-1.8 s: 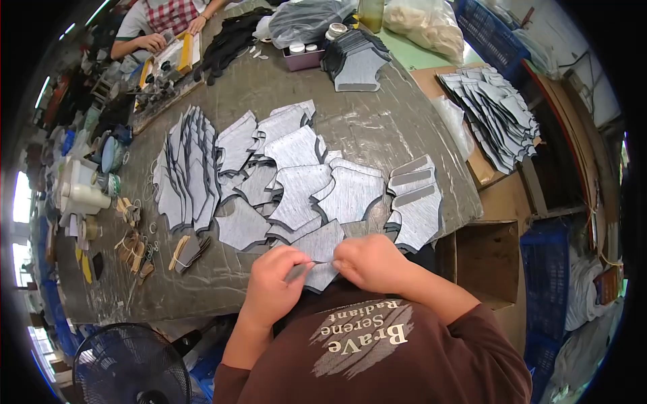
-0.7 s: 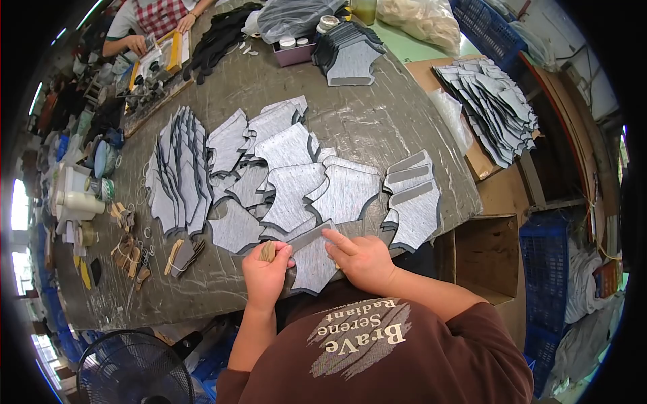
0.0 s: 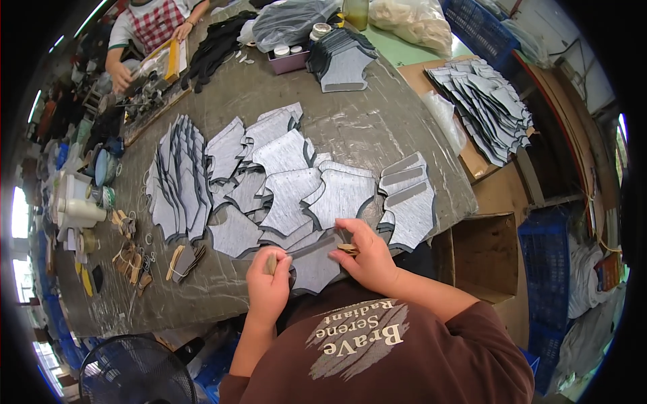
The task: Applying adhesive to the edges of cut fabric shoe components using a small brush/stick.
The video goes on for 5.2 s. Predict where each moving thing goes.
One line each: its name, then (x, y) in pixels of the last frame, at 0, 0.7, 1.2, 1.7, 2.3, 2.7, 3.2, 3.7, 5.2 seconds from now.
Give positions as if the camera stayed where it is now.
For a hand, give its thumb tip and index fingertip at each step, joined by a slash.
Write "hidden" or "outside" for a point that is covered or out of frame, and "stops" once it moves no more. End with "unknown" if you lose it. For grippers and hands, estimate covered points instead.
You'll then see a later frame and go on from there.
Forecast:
bundle of tan-backed adhesive strips: (271, 265) (289, 230) (276, 270) (304, 262) (284, 261) (295, 264) (268, 266) (286, 243) (273, 242)
wad of tan backing papers: (348, 248) (420, 204) hidden hidden (335, 247) (349, 245) hidden hidden hidden
grey fabric shoe piece: (315, 263) (398, 217) (403, 212) stops
grey fabric shoe piece: (342, 199) (326, 218) (326, 243) (326, 243) (326, 243) (326, 243) (323, 260) (324, 260) (323, 269)
dark grey adhesive strip: (312, 245) (394, 191) (399, 190) stops
dark grey adhesive strip: hidden hidden hidden hidden (315, 262) (322, 256) (309, 251) (324, 240) (320, 254)
left hand: (286, 258)/(283, 259) (301, 231)/(290, 223) (282, 278)/(290, 243) (311, 275)/(302, 238) (292, 260)/(296, 244) (310, 262)/(306, 257) (285, 264)/(285, 266) (300, 247)/(299, 249) (291, 241)/(282, 234)
right hand: (332, 254)/(333, 237) (406, 205)/(413, 185) (319, 253)/(317, 248) (317, 262)/(316, 260) (319, 260)/(319, 262) (343, 227)/(345, 224) (345, 269)/(340, 259) (346, 270)/(338, 260) (346, 253)/(346, 247)

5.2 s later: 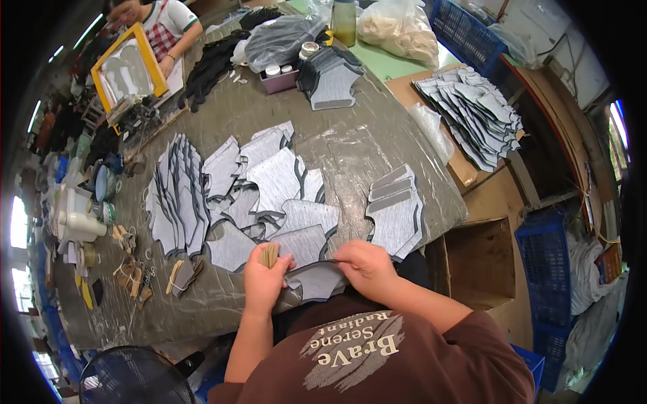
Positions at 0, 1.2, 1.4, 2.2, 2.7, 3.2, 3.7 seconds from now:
bundle of tan-backed adhesive strips: (269, 256) (298, 273) (298, 273) (248, 261) (264, 247) (265, 244) (260, 254)
grey fabric shoe piece: (316, 280) (384, 207) stops
grey fabric shoe piece: (301, 244) (301, 244) (301, 244) (301, 244) (301, 256) stops
dark grey adhesive strip: (313, 266) (378, 186) stops
dark grey adhesive strip: hidden hidden hidden (288, 242) (303, 237) stops
left hand: (286, 255)/(277, 248) (304, 283)/(300, 255) (307, 282)/(300, 257) (265, 256)/(264, 259) (280, 245)/(279, 246) (280, 243)/(279, 244) (274, 246)/(271, 249)
right hand: (339, 264)/(339, 258) (312, 273)/(310, 268) (309, 273)/(310, 272) (341, 238)/(341, 240) (327, 266)/(316, 256) (328, 265)/(317, 253) (330, 255)/(321, 236)

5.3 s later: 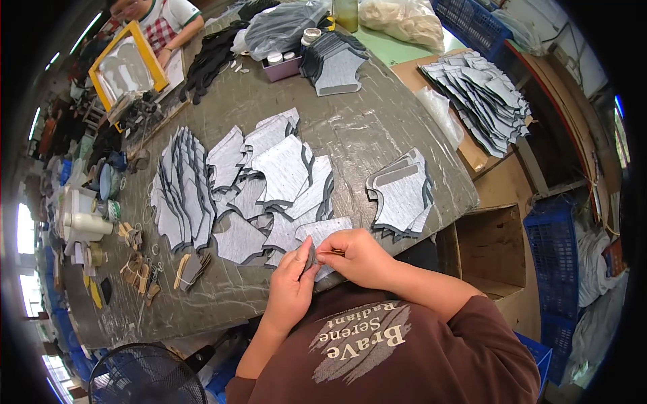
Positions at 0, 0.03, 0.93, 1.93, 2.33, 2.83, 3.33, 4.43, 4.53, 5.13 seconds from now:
bundle of tan-backed adhesive strips: (309, 259) (309, 259) (294, 259) (283, 259) (282, 257) (288, 264) (294, 213) (308, 257) (309, 254) (313, 261)
wad of tan backing papers: (336, 252) (336, 253) (342, 250) hidden hidden (352, 265) hidden (333, 256) stops
grey fabric shoe piece: (323, 237) (323, 237) (323, 237) (323, 270) (323, 268) (324, 269) (396, 209) (386, 215) stops
grey fabric shoe piece: (282, 169) (282, 169) (282, 169) (282, 169) (282, 169) (282, 169) (283, 167) (300, 243) stops
dark grey adhesive strip: hidden hidden (332, 267) (323, 253) (321, 252) (324, 250) (395, 189) stops
left hand: (313, 269)/(309, 239) (313, 269)/(309, 239) (301, 260)/(308, 248) (298, 259)/(297, 260) (299, 258)/(297, 260) (300, 260)/(295, 260) (279, 223)/(288, 196) (305, 267)/(301, 237) (308, 267)/(305, 235) (316, 274)/(314, 242)
right hand: (320, 258)/(322, 256) (320, 258)/(322, 256) (324, 247)/(326, 253) (349, 271)/(342, 263) (350, 271)/(342, 263) (347, 266)/(345, 256) (416, 190)/(419, 177) (320, 263)/(317, 258) (320, 261)/(318, 258) (322, 262)/(321, 265)

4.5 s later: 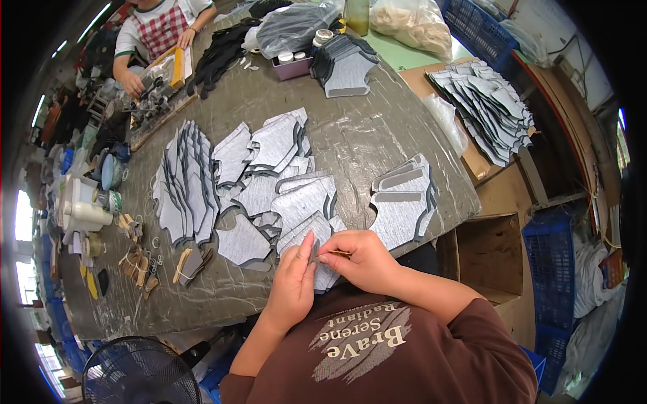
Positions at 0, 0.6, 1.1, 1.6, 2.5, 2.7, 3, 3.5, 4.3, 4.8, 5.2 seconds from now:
bundle of tan-backed adhesive strips: (313, 252) (317, 259) (299, 253) (251, 270) (267, 255) (269, 254) (269, 263) (249, 270) (290, 251) (311, 260) (311, 267)
wad of tan backing papers: (340, 254) (341, 254) (342, 246) (363, 245) hidden hidden hidden hidden hidden (341, 251) (343, 251)
grey fabric shoe piece: (306, 237) (306, 237) (306, 237) (306, 237) (308, 253) (308, 254) (308, 253) (338, 258) (394, 158) stops
stack of grey fabric pieces with strips: (403, 200) (403, 200) (403, 200) (403, 200) (403, 200) (403, 200) (403, 200) (403, 200) (393, 161) stops
dark grey adhesive strip: hidden hidden (322, 263) (290, 244) (301, 238) (302, 238) (302, 237) (332, 239) (391, 140) stops
left hand: (311, 266)/(310, 233) (319, 272)/(319, 241) (305, 266)/(310, 245) (275, 263)/(273, 263) (284, 251)/(283, 253) (284, 250)/(283, 254) (283, 254)/(280, 257) (275, 262)/(265, 255) (294, 259)/(290, 235) (315, 268)/(313, 239) (318, 276)/(316, 247)
right hand: (324, 260)/(321, 257) (326, 261)/(325, 264) (327, 254)/(330, 261) (351, 230)/(352, 230) (325, 264)/(321, 250) (326, 264)/(322, 251) (324, 262)/(320, 240) (363, 229)/(364, 224) (380, 205)/(380, 186) (324, 260)/(323, 254) (324, 262)/(323, 262)

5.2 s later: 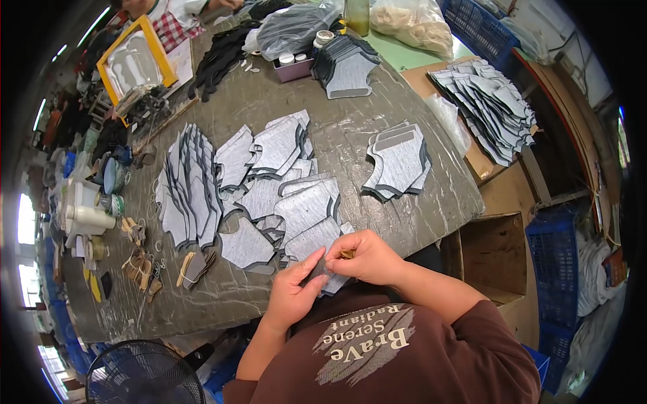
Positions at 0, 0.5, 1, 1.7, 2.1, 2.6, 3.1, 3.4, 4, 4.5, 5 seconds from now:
bundle of tan-backed adhesive strips: (314, 271) (287, 262) (265, 257) (272, 245) (278, 249) (294, 266) (294, 263) (295, 261) (317, 258) (320, 258) (308, 273)
wad of tan backing papers: (347, 255) (349, 259) (371, 233) (353, 243) (343, 247) hidden hidden hidden (344, 252) (348, 262) (344, 264)
grey fabric shoe piece: (312, 245) (312, 245) (312, 245) (315, 256) (315, 257) (324, 260) (396, 172) stops
dark grey adhesive strip: hidden (338, 270) (305, 241) (311, 236) (313, 233) (320, 243) (394, 147) stops
left hand: (322, 279)/(319, 250) (301, 267)/(303, 245) (284, 255)/(283, 259) (289, 244)/(288, 247) (289, 247)/(284, 247) (316, 276)/(303, 253) (295, 258)/(298, 241) (298, 270)/(299, 242) (318, 266)/(321, 239) (318, 270)/(323, 243) (323, 270)/(318, 265)
right hand: (327, 266)/(326, 266) (332, 252)/(334, 257) (359, 208)/(364, 214) (335, 257)/(326, 249) (333, 251)/(329, 235) (344, 234)/(351, 226) (416, 140)/(421, 135) (366, 200)/(363, 192) (323, 261)/(325, 260) (325, 262)/(329, 262) (338, 242)/(337, 249)

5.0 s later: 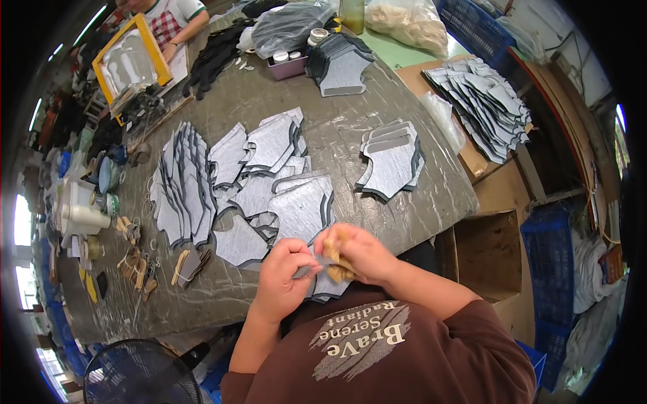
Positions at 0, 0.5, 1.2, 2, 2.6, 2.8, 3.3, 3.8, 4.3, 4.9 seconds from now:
bundle of tan-backed adhesive strips: (301, 271) (288, 252) (292, 251) (278, 254) (277, 257) (272, 251) (304, 248) (307, 248) (306, 249) (274, 250)
wad of tan backing papers: (337, 262) hidden hidden (373, 224) (406, 181) (418, 165) (327, 243) (329, 243) (327, 244) hidden
grey fabric shoe piece: (328, 283) (330, 264) (329, 266) (335, 253) (390, 170) stops
dark grey adhesive strip: (321, 265) (325, 245) (324, 244) (330, 236) (388, 147) stops
left hand: (316, 267)/(311, 263) (303, 254)/(301, 256) (305, 252)/(303, 256) (298, 255)/(300, 250) (284, 247)/(281, 238) (278, 248)/(271, 233) (303, 258)/(294, 225) (303, 259)/(297, 224) (304, 257)/(296, 226) (287, 254)/(290, 242)
right hand: (331, 239)/(330, 247) (351, 262)/(346, 253) (355, 263)/(347, 254) (358, 221)/(358, 219) (411, 145)/(414, 131) (403, 160)/(403, 150) (311, 250)/(316, 251) (313, 248)/(318, 252) (312, 250)/(317, 251) (318, 253)/(317, 256)

